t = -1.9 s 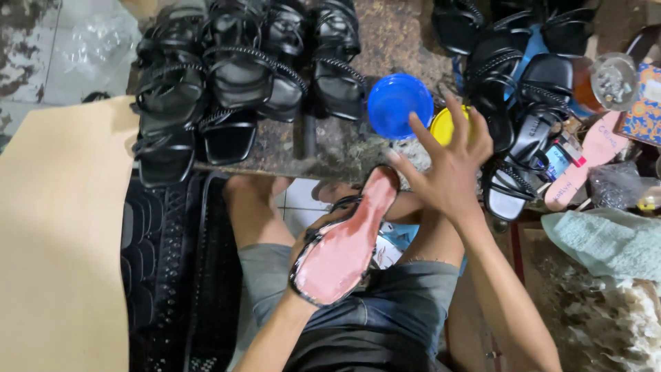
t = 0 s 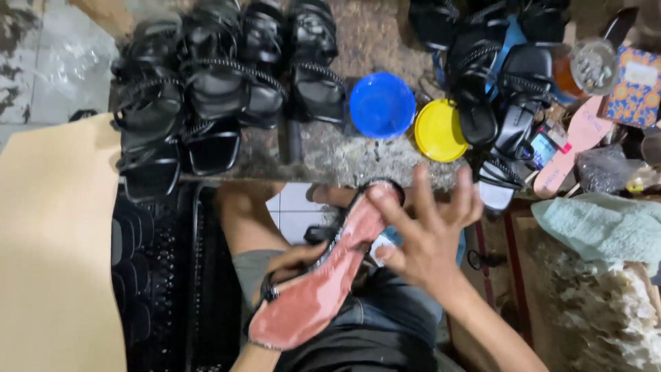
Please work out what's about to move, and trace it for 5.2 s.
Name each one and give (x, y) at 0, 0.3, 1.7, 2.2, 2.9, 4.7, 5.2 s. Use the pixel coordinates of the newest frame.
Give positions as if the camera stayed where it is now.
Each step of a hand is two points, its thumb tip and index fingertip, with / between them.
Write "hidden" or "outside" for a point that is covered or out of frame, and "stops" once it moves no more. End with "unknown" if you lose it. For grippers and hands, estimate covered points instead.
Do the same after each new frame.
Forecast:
black strappy sandal with pink underside: (325, 271) (316, 247) (325, 254) (320, 231) (328, 228) hidden hidden
left hand: (311, 256)/(334, 253) (316, 224)/(341, 218) (315, 257)/(336, 225) (314, 215)/(333, 230) (313, 210)/(327, 192) unknown
right hand: (367, 269)/(368, 210) (385, 161)/(388, 129) (355, 288)/(361, 224) (306, 358)/(296, 288) (326, 349)/(321, 289) unknown

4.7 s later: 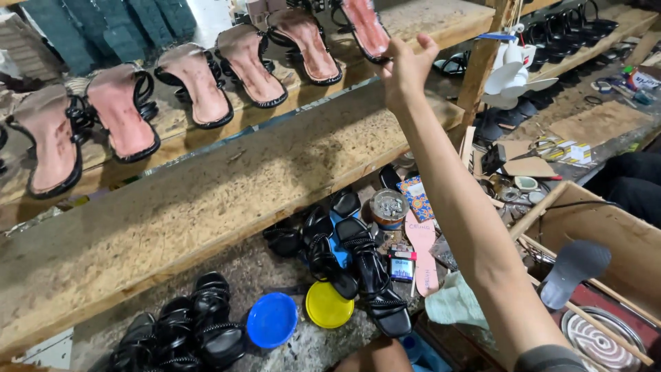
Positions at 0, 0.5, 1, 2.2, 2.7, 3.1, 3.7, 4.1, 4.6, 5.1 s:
black strappy sandal with pink underside: (325, 256) (325, 256) (325, 256) (325, 256) (321, 256) (313, 273) outside outside outside outside
right hand: (386, 46)/(416, 33) (387, 53)/(410, 43) (381, 146)/(397, 126) outside (326, 290)/(321, 259) (315, 324)/(320, 294) (254, 370)/(246, 333) (266, 363)/(258, 337) outside outside

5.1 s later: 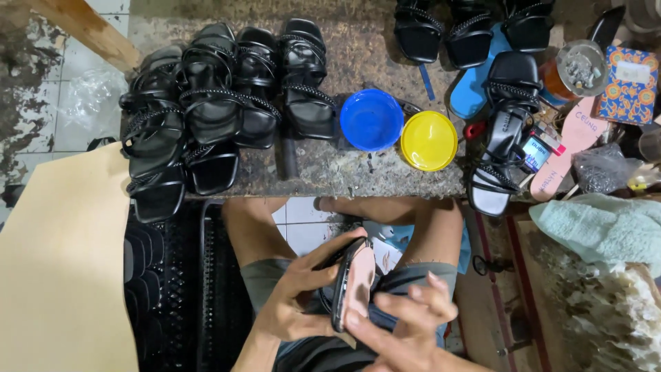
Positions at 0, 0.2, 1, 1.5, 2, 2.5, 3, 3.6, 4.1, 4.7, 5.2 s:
black strappy sandal with pink underside: (351, 287) (359, 296) (365, 299) (357, 304) (359, 311) (357, 316) (353, 320) (328, 307) (311, 293) (331, 308) (347, 314)
left hand: (341, 327)/(336, 271) (353, 334)/(356, 275) (358, 350)/(362, 276) (353, 352)/(365, 271) (347, 361)/(369, 275) (341, 340)/(369, 269) (341, 330)/(368, 265) (320, 285)/(348, 239) (296, 266)/(323, 220) (329, 302)/(358, 246) (341, 305)/(369, 249)
right hand: outside/(348, 320) (384, 323)/(368, 263) (383, 357)/(368, 300) (392, 371)/(368, 305) (380, 366)/(376, 302) (384, 354)/(367, 298) (378, 339)/(372, 279) (356, 320)/(354, 265) (359, 144)/(367, 130) (378, 344)/(358, 300) (395, 347)/(383, 285)

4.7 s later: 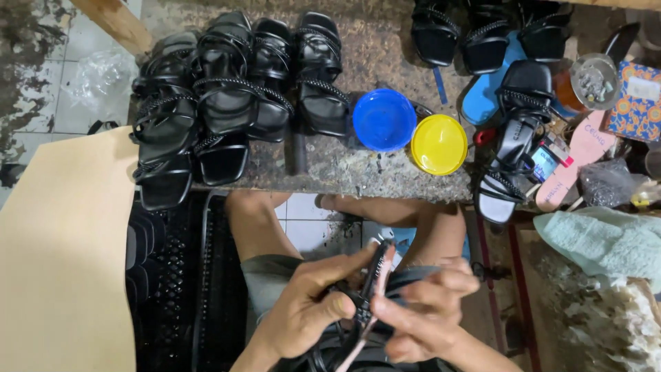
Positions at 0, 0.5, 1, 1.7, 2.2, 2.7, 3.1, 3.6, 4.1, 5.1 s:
black strappy sandal with pink underside: (364, 310) (376, 316) (376, 321) (354, 307) (329, 293) (367, 302) (374, 309) (367, 305) (357, 291) (350, 286)
left hand: (352, 303)/(378, 248) (365, 307)/(388, 252) (369, 311)/(387, 253) (351, 279)/(370, 235) (317, 256)/(338, 222) (357, 262)/(384, 225) (370, 277)/(389, 235) (346, 255)/(380, 233) (317, 285)/(362, 269) (319, 305)/(353, 268)
right hand: (396, 348)/(375, 302) (412, 352)/(402, 289) outside/(400, 324) (378, 287)/(384, 286) (383, 149)/(394, 123) (404, 337)/(386, 284) (405, 348)/(385, 301) (400, 278)/(446, 208) (403, 258)/(473, 202) (414, 182)/(421, 162)

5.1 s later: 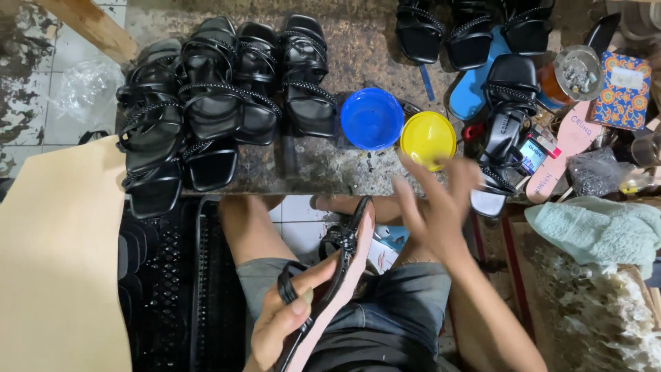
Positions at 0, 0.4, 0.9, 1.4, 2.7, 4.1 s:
black strappy sandal with pink underside: (336, 284) (323, 282) (351, 287) (356, 291) (348, 280) (353, 284)
left hand: (305, 305)/(338, 267) (293, 306)/(332, 265) (321, 322)/(351, 281) (323, 330)/(353, 284) (323, 301)/(351, 259) (316, 297)/(351, 260)
right hand: (398, 179)/(404, 159) (375, 152)/(381, 150) (385, 316)/(369, 267) (398, 335)/(386, 292) (364, 348)/(354, 304) (388, 319)/(390, 258)

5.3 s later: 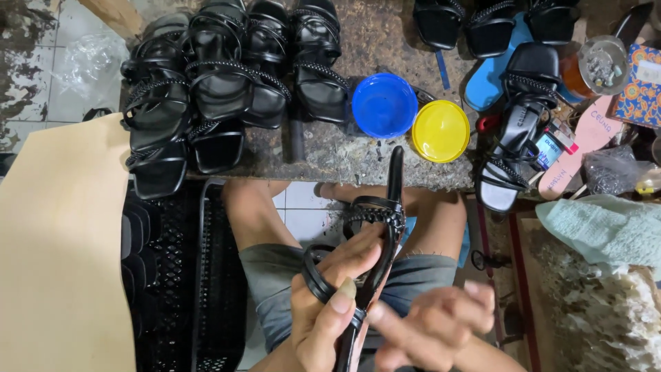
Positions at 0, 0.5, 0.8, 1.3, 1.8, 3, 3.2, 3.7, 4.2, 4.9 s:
black strappy sandal with pink underside: (374, 263) (375, 263) (370, 260) (333, 243) (360, 244) (338, 234) (337, 228) (367, 238) (373, 243) (373, 239)
left hand: (342, 295)/(377, 246) (351, 296)/(381, 248) (343, 288)/(373, 238) (300, 241)/(312, 191) (327, 250)/(339, 191) (304, 237)/(314, 184) (304, 227)/(313, 179) (338, 251)/(344, 191) (343, 259)/(346, 193) (338, 242)/(341, 185)
right hand: (459, 316)/(453, 314) (384, 352)/(373, 304) (415, 348)/(404, 319) (374, 131)/(382, 126) (378, 333)/(357, 278) (377, 132)/(382, 124) (392, 152)/(388, 156) (381, 337)/(356, 285) (387, 338)/(367, 296) (386, 344)/(359, 296)

